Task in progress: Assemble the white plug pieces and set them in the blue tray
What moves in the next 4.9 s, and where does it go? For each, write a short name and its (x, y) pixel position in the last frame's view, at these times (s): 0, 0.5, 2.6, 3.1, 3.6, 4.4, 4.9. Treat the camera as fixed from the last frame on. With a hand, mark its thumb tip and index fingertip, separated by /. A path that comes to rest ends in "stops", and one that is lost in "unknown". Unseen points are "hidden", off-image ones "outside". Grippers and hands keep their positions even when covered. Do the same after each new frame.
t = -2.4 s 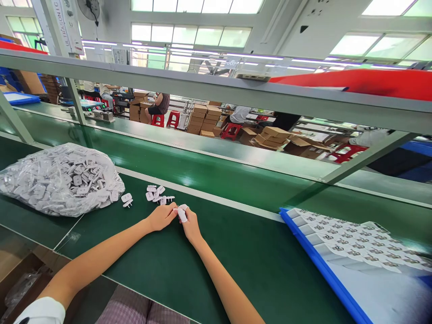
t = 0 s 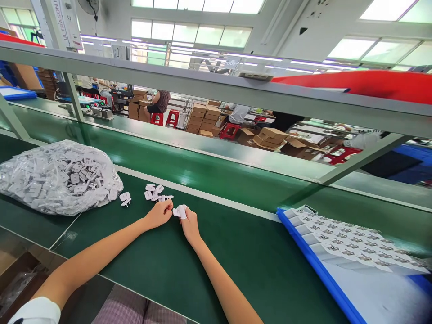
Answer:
white charger housing: (307, 211) (307, 211) (242, 193) (187, 193) (157, 209) (158, 219) (157, 218)
left hand: (168, 212)/(167, 211) (168, 210)/(166, 211) (169, 212)/(170, 213) (172, 204)/(170, 208) (165, 203)/(163, 220) stops
right hand: (180, 206)/(181, 218) (180, 205)/(180, 216) (245, 189)/(250, 190) (194, 200)/(199, 197) (161, 232)/(166, 234) stops

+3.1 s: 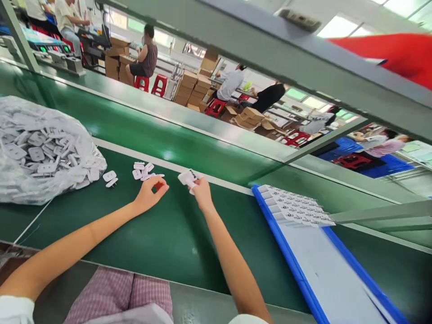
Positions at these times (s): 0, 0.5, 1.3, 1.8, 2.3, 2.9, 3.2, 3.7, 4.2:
white charger housing: (188, 177) (156, 202) (153, 208) (152, 206) (152, 205) (156, 204) (157, 204) (157, 210) (155, 207)
left hand: (167, 188)/(164, 191) (165, 191)/(160, 208) (168, 193)/(163, 211) (168, 192)/(158, 210) (168, 192)/(156, 207) (161, 215)/(161, 208) (167, 218)/(162, 212) (168, 224)/(164, 210) (166, 220)/(160, 206)
right hand: (186, 180)/(190, 176) (153, 215)/(158, 216) (155, 215)/(160, 217) (155, 214)/(160, 218) (155, 214)/(158, 215) (167, 202)/(167, 199) (167, 203)/(167, 204) (164, 205)/(164, 208) (161, 207)/(161, 204)

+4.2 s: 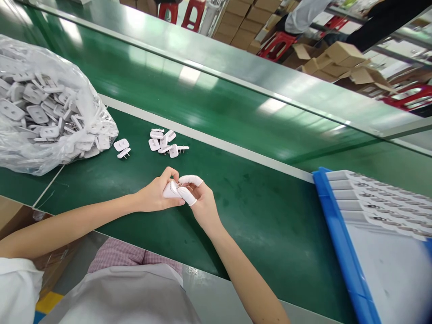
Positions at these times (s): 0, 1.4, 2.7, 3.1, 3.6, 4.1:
white charger housing: (170, 190) (181, 190) (180, 189) (179, 188) (179, 185) (182, 176)
white pronged plug cap: (175, 187) (188, 180) hidden hidden hidden (183, 167)
left hand: (185, 204)/(177, 184) (179, 199)/(174, 187) (185, 202)/(178, 192) (184, 202)/(177, 191) (184, 194)/(177, 186) (175, 183)/(178, 165)
right hand: (179, 188)/(180, 182) (176, 185)/(179, 176) (177, 192)/(180, 185) (177, 191)/(180, 185) (172, 184)/(177, 172) (174, 184)/(184, 166)

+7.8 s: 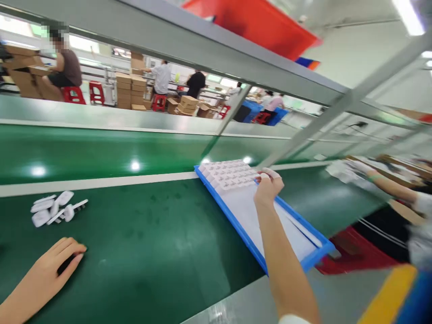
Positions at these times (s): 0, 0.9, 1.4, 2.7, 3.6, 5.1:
white pronged plug cap: hidden (63, 237) (66, 246) (74, 240) (78, 240) (72, 239)
left hand: (79, 254)/(86, 250) (59, 255)/(59, 237) (67, 251)/(67, 250) (68, 248)/(69, 250) (64, 246)/(69, 248) (64, 245)/(66, 250)
right hand: (259, 173)/(258, 165) (57, 238)/(69, 238) (57, 254)/(65, 247) (61, 254)/(67, 238) (61, 252)/(75, 240) (70, 249)/(72, 245)

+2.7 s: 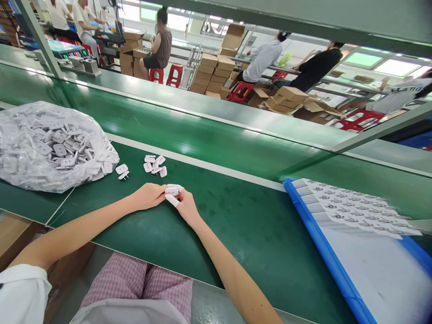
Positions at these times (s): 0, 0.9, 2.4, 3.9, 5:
right hand: (166, 195)/(166, 187) (167, 194)/(174, 191) (167, 195)/(168, 193) (166, 196)/(166, 186) (167, 196)/(166, 188)

